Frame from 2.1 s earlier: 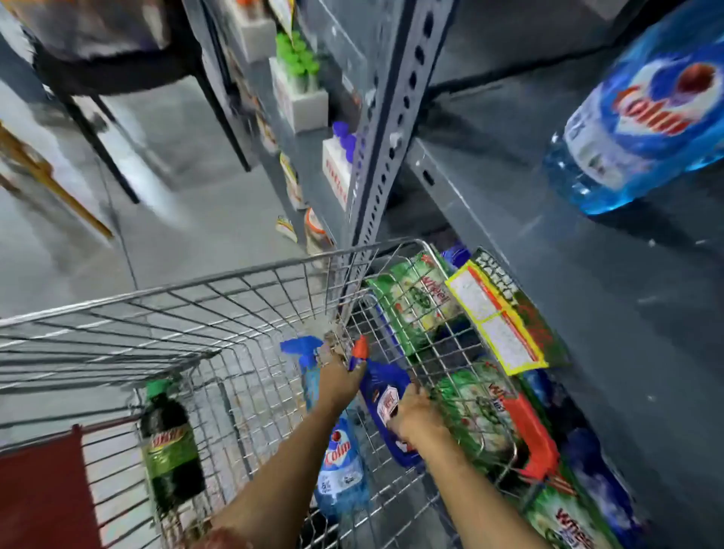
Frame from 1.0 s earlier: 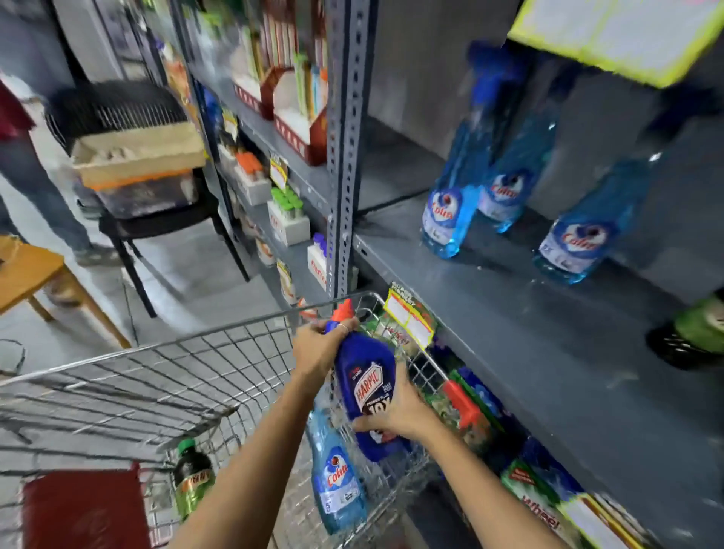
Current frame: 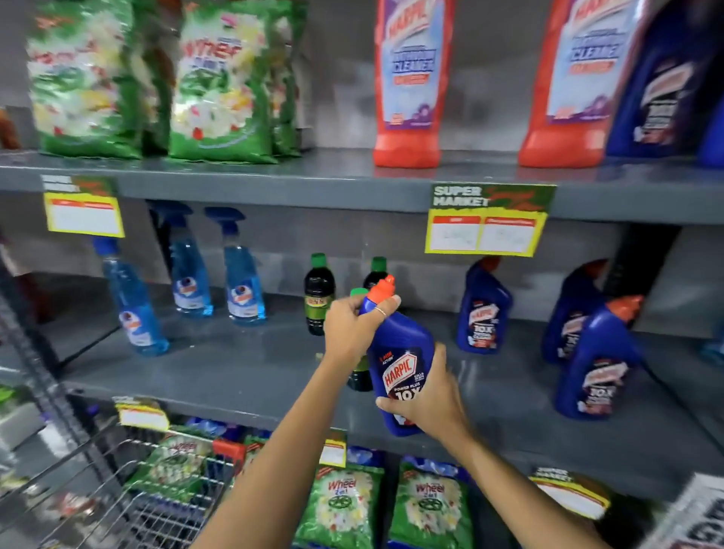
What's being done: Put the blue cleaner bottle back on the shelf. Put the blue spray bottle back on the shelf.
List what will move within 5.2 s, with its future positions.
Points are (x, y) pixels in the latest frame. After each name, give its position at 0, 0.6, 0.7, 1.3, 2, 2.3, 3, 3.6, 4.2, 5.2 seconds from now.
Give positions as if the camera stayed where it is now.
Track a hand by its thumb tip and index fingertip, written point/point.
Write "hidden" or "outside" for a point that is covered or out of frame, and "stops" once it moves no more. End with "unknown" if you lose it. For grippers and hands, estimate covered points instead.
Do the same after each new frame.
dark blue Harpic cleaner bottle: (399, 362) (486, 346) (491, 343) (489, 343) hidden hidden hidden hidden hidden hidden
blue Colin spray bottle: outside outside outside outside outside outside outside outside (96, 420) (194, 316)
left hand: (402, 302)/(381, 331) (503, 302)/(489, 300) (507, 300)/(492, 298) (451, 311)/(440, 314) (112, 467)/(99, 490) outside outside (63, 529)/outside (93, 346)/(75, 392) (194, 305)/(178, 302)
right hand: (379, 403)/(423, 351) (457, 373)/(506, 348) (462, 371)/(511, 344) (444, 387)/(483, 367) (158, 504)/(167, 480) outside/(120, 546) outside outside (124, 475)/(131, 444) (193, 364)/(228, 345)

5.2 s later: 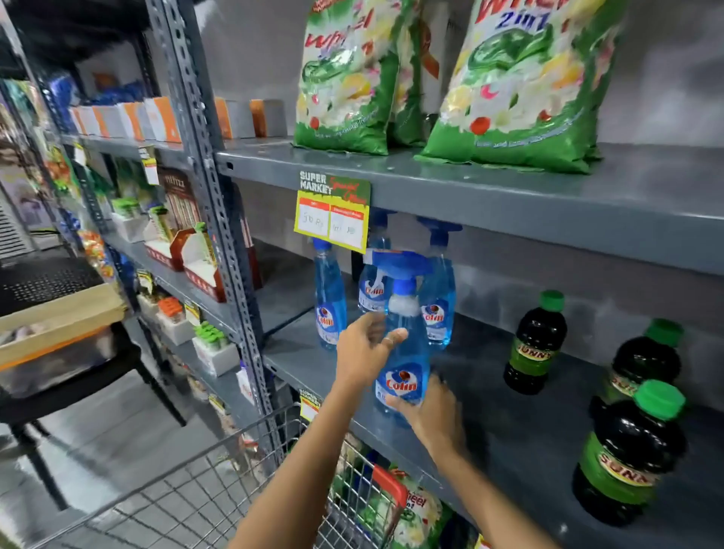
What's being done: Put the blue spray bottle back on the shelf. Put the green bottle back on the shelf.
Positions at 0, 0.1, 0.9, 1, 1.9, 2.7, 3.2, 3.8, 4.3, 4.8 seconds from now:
blue Colin spray bottle: (403, 345) (398, 334) (394, 322) stops
green-capped dark Sunny bottle: outside outside outside outside outside outside outside (316, 506) (498, 446) (505, 399)
left hand: (403, 329)/(383, 318) (399, 322)/(383, 311) (359, 365)/(359, 369) (323, 418)/(319, 428) outside outside outside (330, 422)/(303, 431) (529, 380)/(484, 376) (529, 357)/(501, 341)
right hand: (385, 393)/(420, 377) (381, 379)/(419, 365) (390, 425)/(403, 402) (370, 456)/(377, 442) outside outside outside outside (453, 513)/(493, 487) (466, 438)/(515, 431)

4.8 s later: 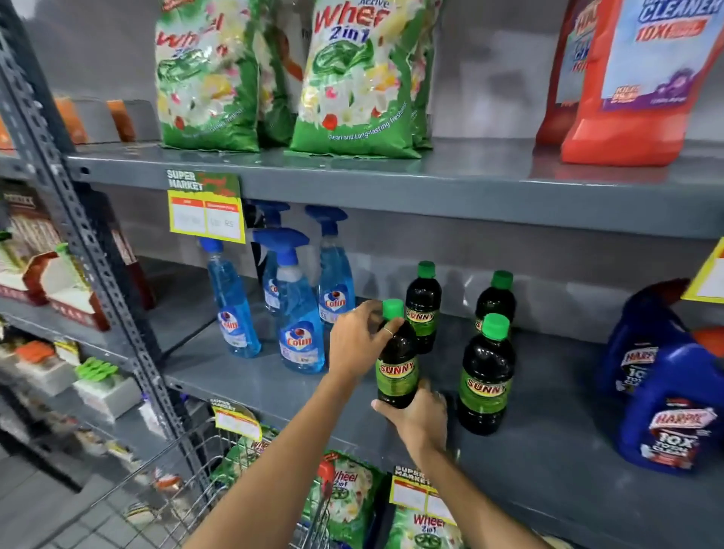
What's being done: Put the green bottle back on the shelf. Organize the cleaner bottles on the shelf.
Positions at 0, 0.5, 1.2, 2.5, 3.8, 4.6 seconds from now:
dark blue Harpic cleaner bottle: (675, 405) (675, 405) (675, 405) (675, 405) (707, 413) (698, 419)
left hand: (405, 316)/(385, 308) (410, 336)/(391, 314) (411, 395)/(395, 364) (602, 435)/(577, 408) outside/(622, 411) (334, 364)/(304, 350)
right hand: (371, 400)/(411, 384) (408, 402)/(422, 381) (460, 418)/(507, 391) outside outside (437, 412)/(430, 394)

